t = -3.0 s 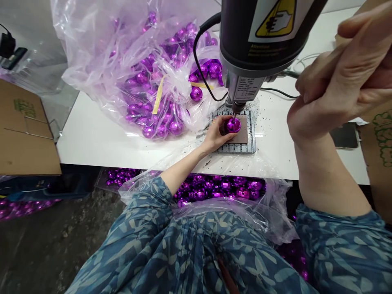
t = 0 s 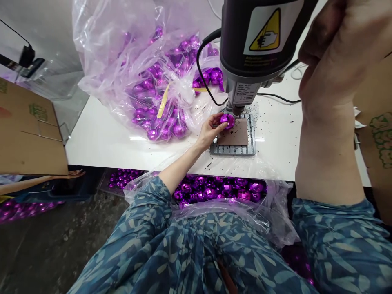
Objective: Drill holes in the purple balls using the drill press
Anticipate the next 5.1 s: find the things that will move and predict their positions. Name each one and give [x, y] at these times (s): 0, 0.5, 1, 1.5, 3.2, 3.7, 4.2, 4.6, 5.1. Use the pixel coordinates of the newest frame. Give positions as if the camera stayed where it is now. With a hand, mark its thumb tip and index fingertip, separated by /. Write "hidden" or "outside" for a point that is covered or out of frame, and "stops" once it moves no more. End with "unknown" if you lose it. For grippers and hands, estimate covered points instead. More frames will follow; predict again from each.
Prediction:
purple faceted ball: [227, 121] [232, 125] [234, 128] [234, 128] hidden hidden hidden hidden hidden
purple faceted ball: hidden hidden hidden hidden hidden [193, 82] [204, 110] [225, 123] [232, 128]
drill press feed lever: [293, 65] [292, 68] [290, 72] [286, 83] [295, 64] [298, 60] [295, 63] [294, 66] [294, 67]
left hand: [228, 122]/[224, 113] [235, 131]/[230, 119] [234, 136]/[231, 122] [235, 136]/[232, 122] [203, 97]/[208, 93] [200, 97]/[200, 84] [203, 104]/[203, 105] [228, 123]/[221, 118] [235, 135]/[229, 122]

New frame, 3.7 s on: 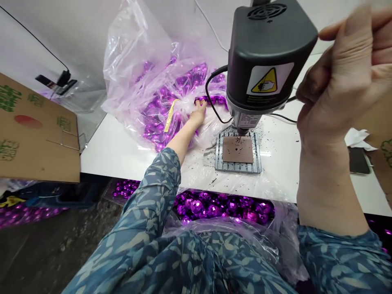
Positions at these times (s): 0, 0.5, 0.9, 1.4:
purple faceted ball: [200, 102] [210, 127] [229, 140] [236, 145]
left hand: [205, 114]/[206, 104] [209, 122]/[209, 123] [232, 141]/[225, 136] [239, 152]/[233, 139]
right hand: outside/[321, 40] [376, 4]/[329, 37] outside/[327, 36] [361, 7]/[331, 40]

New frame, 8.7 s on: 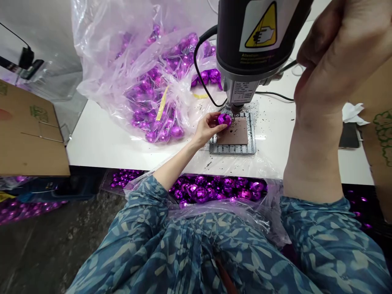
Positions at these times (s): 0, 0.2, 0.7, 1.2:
purple faceted ball: [224, 120] [228, 123] [234, 127] [233, 127]
drill press feed lever: [290, 65] [290, 66] [289, 67] [284, 78]
left hand: [227, 125]/[221, 114] [231, 131]/[225, 116] [234, 136]/[233, 120] [235, 136]/[232, 120]

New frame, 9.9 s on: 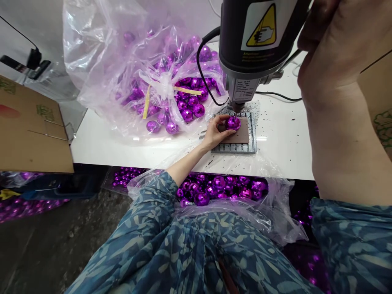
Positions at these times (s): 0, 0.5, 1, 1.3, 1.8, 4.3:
left hand: [236, 131]/[230, 118] [236, 133]/[232, 120] [237, 133]/[232, 120] [237, 133]/[232, 120] [237, 133]/[233, 121] [205, 108]/[207, 108]

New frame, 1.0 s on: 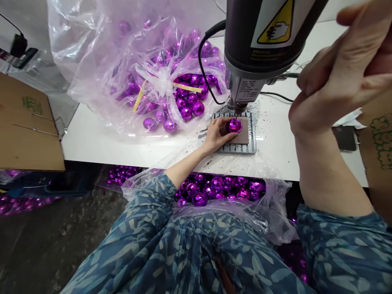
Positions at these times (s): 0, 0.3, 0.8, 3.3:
drill press feed lever: [292, 75] [289, 80] [288, 82] hidden
left hand: [237, 134]/[232, 120] [237, 134]/[233, 120] [237, 134]/[233, 121] [205, 106]/[207, 107]
right hand: [378, 9]/[321, 28] [354, 52]/[311, 59] [328, 86]/[295, 83] unknown

